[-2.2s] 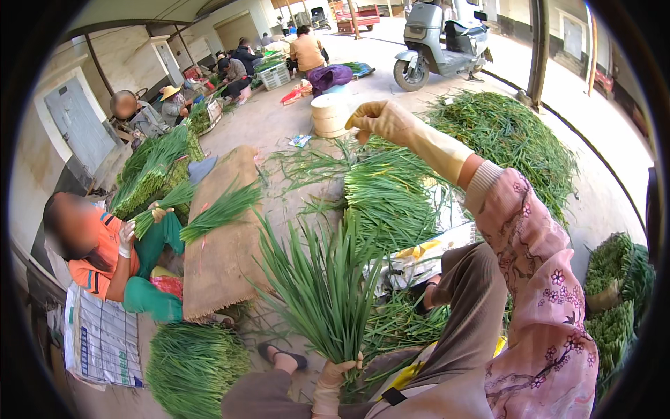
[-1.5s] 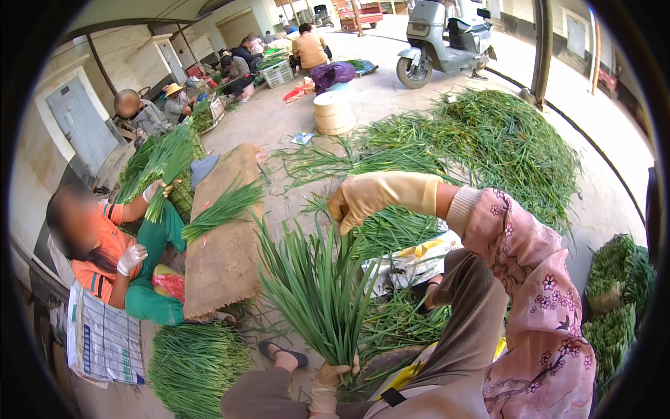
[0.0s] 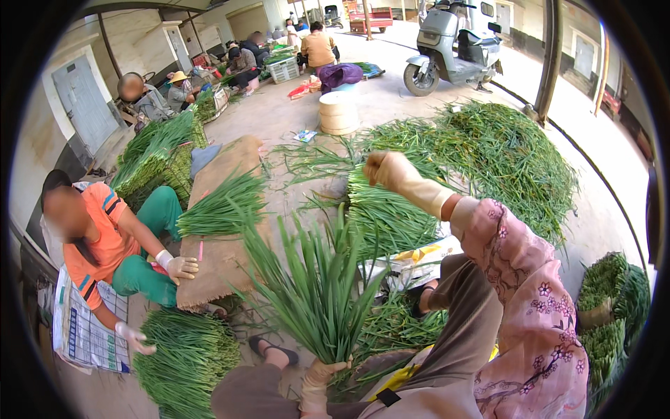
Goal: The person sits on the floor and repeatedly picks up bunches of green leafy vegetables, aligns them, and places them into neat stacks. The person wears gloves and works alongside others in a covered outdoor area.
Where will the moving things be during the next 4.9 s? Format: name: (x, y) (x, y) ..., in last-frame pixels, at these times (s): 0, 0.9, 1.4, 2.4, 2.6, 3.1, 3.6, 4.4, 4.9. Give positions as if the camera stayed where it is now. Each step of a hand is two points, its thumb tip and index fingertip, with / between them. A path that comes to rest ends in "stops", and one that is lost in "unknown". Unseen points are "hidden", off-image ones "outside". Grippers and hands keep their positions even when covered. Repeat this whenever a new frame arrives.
bunch of green chives: (318, 295) (332, 295) (333, 295) (346, 292) (343, 297) (342, 312) (211, 208) (214, 212) hidden
left hand: (345, 363)/(348, 352) (350, 365)/(351, 351) (351, 363)/(351, 351) (354, 357)/(353, 349) (354, 346)/(357, 347) (331, 347)/(344, 349) (227, 323)/(233, 315) (222, 320)/(229, 314) (293, 288)/(290, 287)
right hand: (363, 169)/(367, 173) (372, 226)/(377, 224) (351, 194)/(343, 196) (373, 173)/(360, 155) (384, 344)/(330, 315) (339, 328)/(310, 330) (226, 213)/(219, 198) (226, 198)/(214, 179) (354, 267)/(347, 247)

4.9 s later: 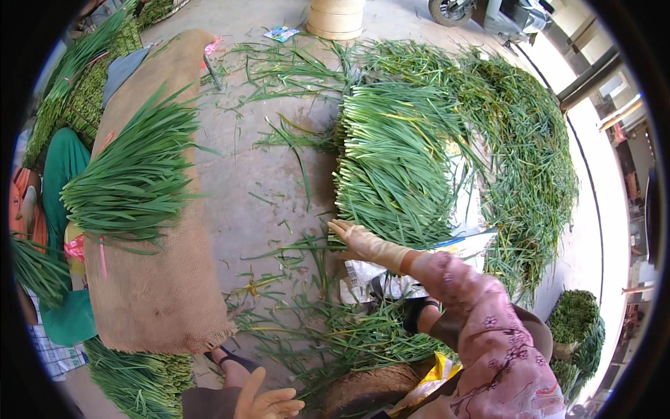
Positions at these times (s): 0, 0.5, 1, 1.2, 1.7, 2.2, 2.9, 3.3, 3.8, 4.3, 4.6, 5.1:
bunch of green chives: hidden hidden (389, 237) (391, 236) (421, 238) (488, 342) (331, 389) (362, 413) (312, 405) (305, 398) (298, 412) (314, 408)
left hand: (275, 411)/(259, 371) (286, 406)/(271, 364) (290, 407)/(275, 363) (290, 412)/(274, 364) (298, 412)/(274, 369) outside/(401, 394) outside/(365, 411) outside outside outside outside outside
right hand: (339, 255)/(332, 222) (343, 261)/(334, 236) (352, 254)/(350, 243) (358, 256)/(352, 247) (410, 231)/(404, 226) (408, 415)/outside outside/(383, 402) outside/(343, 406) (427, 403)/(436, 370) outside outside outside

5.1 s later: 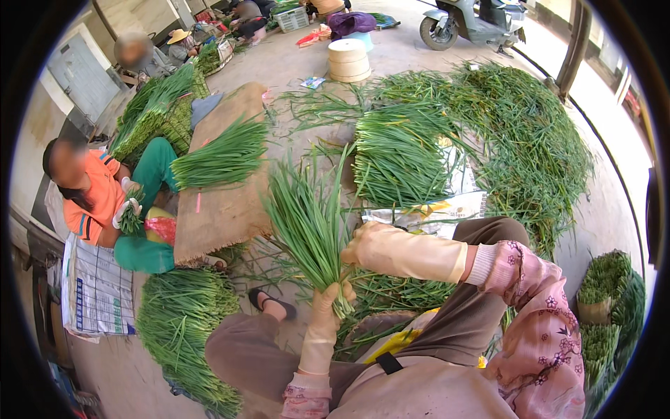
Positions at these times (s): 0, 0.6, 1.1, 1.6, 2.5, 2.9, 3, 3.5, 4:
bunch of green chives: (311, 233) (282, 244) (290, 231) (274, 234) (291, 237) (287, 242) (282, 244) (297, 238) (305, 236)
left hand: (338, 284)/(342, 277) (309, 266)/(313, 261) (328, 303)/(333, 290) (319, 289)/(319, 278) (330, 320)/(332, 287) (327, 316)/(328, 292) (322, 318)/(325, 307) (337, 315)/(336, 310) (340, 311)/(339, 301)
right hand: (366, 264)/(360, 261) (412, 307)/(403, 301) (379, 283)/(371, 260) (356, 311)/(354, 302) (349, 226)/(338, 213) (359, 143)/(355, 144) (386, 152)/(379, 148) (363, 284)/(364, 276) (431, 151)/(414, 137)

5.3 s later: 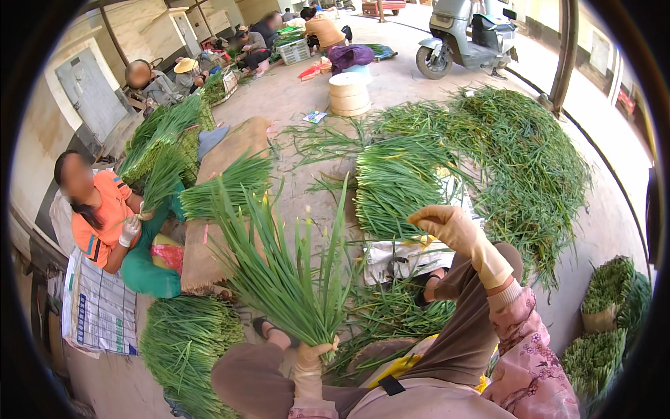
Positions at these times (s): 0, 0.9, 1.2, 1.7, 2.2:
bunch of green chives: (291, 274) (314, 276) stops
left hand: (329, 347)/(331, 338) (346, 351)/(345, 336) (343, 351)/(342, 340) stops
right hand: (418, 226)/(414, 219) (348, 276)/(344, 276) (339, 217)/(337, 215) (366, 278)/(367, 274) (357, 265)/(347, 257)

